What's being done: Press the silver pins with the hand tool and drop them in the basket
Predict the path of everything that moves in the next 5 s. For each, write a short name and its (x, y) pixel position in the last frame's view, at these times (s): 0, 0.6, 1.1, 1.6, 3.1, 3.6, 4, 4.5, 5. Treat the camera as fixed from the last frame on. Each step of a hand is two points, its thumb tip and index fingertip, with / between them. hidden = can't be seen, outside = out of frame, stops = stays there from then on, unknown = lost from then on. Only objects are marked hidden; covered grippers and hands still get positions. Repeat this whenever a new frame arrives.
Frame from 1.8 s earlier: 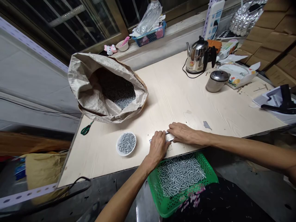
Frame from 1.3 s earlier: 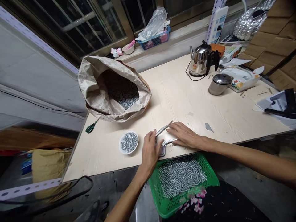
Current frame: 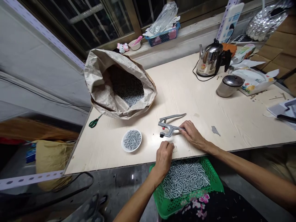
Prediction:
silver hand press pliers: (170, 128) (169, 134) (168, 136) (166, 140) (161, 148) (161, 148) (161, 148) (162, 142) (163, 143)
small silver pin: hidden hidden hidden (117, 136) hidden (137, 148) (138, 151) (154, 147) (157, 149)
left hand: (173, 149)/(175, 149) (118, 139)/(118, 137) (117, 139)/(120, 141) (116, 136)/(118, 137) (147, 139)/(151, 141) (134, 146)/(140, 146) (138, 149)/(140, 149) (155, 146)/(154, 148) (158, 148)/(157, 151)
right hand: (181, 129)/(181, 131) (178, 134)/(178, 135) (177, 136)/(177, 137) (175, 139)/(175, 140) (149, 140)/(145, 138) (134, 140)/(136, 138) (126, 133)/(122, 133) (171, 140)/(172, 142) (172, 139)/(173, 143)

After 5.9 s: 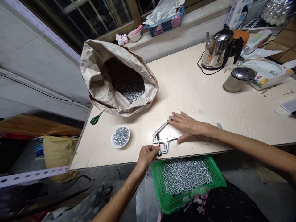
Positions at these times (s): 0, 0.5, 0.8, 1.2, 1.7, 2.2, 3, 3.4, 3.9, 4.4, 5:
silver hand press pliers: (165, 141) (165, 140) (171, 139) (171, 136) (164, 139) (164, 138) (167, 131) (167, 132) (166, 136) (164, 139) (165, 139)
small silver pin: hidden hidden hidden hidden hidden hidden hidden hidden (117, 142) (156, 143) (159, 146)
left hand: (160, 147)/(159, 151) (159, 147)/(158, 151) (172, 142)/(170, 130) (173, 137)/(172, 137) (148, 138)/(149, 135) (153, 144)/(153, 147) (126, 145)/(129, 144) (113, 143)/(116, 142) (120, 142)/(121, 143) (157, 144)/(157, 144) (160, 145)/(158, 147)
right hand: (178, 143)/(167, 122) (177, 140)/(173, 129) (178, 142)/(173, 132) (174, 135)/(177, 136) (173, 138)/(172, 137) (173, 136)/(174, 138) (177, 132)/(176, 133) (176, 132)/(176, 134) (176, 133)/(175, 135) stops

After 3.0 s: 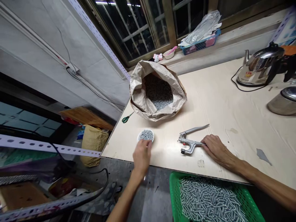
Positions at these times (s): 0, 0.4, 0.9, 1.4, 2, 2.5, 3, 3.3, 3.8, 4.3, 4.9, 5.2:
silver hand press pliers: (191, 142) (191, 144) (190, 147) (188, 149) (188, 150) (188, 152) (189, 154) (189, 154) (191, 154) (192, 155) (198, 155) (199, 153)
small silver pin: hidden hidden (144, 141) (179, 151) (181, 155) (183, 159) (184, 162) (184, 162) (184, 161) (185, 162) hidden hidden
left hand: (152, 146)/(154, 145) (140, 141)/(141, 141) (147, 142)/(147, 143) (180, 152)/(179, 152) (184, 154)/(180, 156) (186, 160)/(181, 163) (186, 162)/(181, 166) (186, 162)/(182, 165) (186, 162)/(182, 166) (187, 162)/(182, 166) (198, 159)/(199, 144) (199, 157)/(198, 148)
right hand: (203, 145)/(202, 147) (202, 146)/(202, 148) (202, 146)/(201, 149) (201, 148)/(199, 150) (201, 148)/(200, 151) (199, 148)/(200, 151) (193, 137)/(189, 135) (193, 134)/(192, 137) (195, 148)/(191, 135) (202, 160)/(192, 139) (204, 160)/(202, 147) (206, 158)/(205, 150)

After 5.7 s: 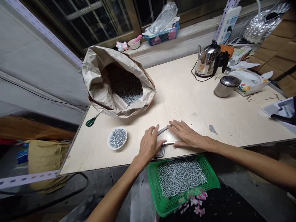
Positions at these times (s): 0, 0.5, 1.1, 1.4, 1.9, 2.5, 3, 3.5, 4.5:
silver hand press pliers: (165, 143) (162, 144) (165, 141) (163, 141) (165, 138) (157, 134) (163, 140) (164, 141) (166, 144)
small silver pin: hidden hidden hidden hidden (120, 133) (158, 144) (155, 144) (158, 146) (160, 152)
left hand: (163, 139)/(159, 129) (157, 150)/(154, 155) (130, 145)/(132, 144) (120, 137)/(120, 138) (120, 135)/(120, 135) (161, 146)/(159, 145) (157, 144)/(154, 142) (159, 145)/(155, 145) (162, 152)/(156, 151)
right hand: (173, 144)/(168, 130) (169, 142)/(169, 142) (171, 138)/(172, 139) (171, 138)/(171, 139) (171, 137)/(172, 136) (158, 142)/(159, 145) (173, 138)/(171, 137) (174, 138)/(174, 142) (172, 141)/(174, 141)

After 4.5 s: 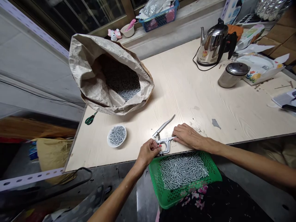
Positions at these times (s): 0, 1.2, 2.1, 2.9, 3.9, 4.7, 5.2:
silver hand press pliers: (166, 141) (166, 141) (166, 141) (166, 141) (168, 142) (165, 135) (157, 140)
right hand: (172, 138)/(174, 138) (170, 126)/(165, 123) (172, 119)/(171, 121) (172, 119)/(172, 122) (181, 143)/(173, 129) (169, 134)/(172, 134) (168, 140)/(163, 132)

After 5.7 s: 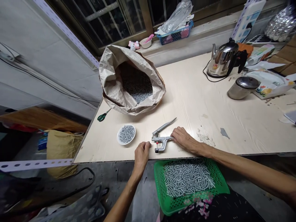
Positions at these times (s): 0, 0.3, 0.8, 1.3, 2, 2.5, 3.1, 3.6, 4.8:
small silver pin: hidden hidden hidden hidden hidden hidden hidden (126, 139) (160, 147)
left hand: (149, 141)/(152, 147) (150, 141)/(153, 145) (158, 146)/(155, 150) (149, 147)/(151, 148) (181, 147)/(175, 135) (132, 136)/(133, 131) (126, 142)/(129, 141) (124, 140)/(127, 139) (162, 146)/(159, 149)
right hand: (171, 138)/(172, 139) (173, 136)/(173, 138) (173, 136)/(173, 138) (173, 135)/(173, 136) (170, 121)/(170, 123) (171, 136)/(169, 134) (174, 139)/(172, 139) (174, 139)/(172, 139) (175, 138)/(175, 141)

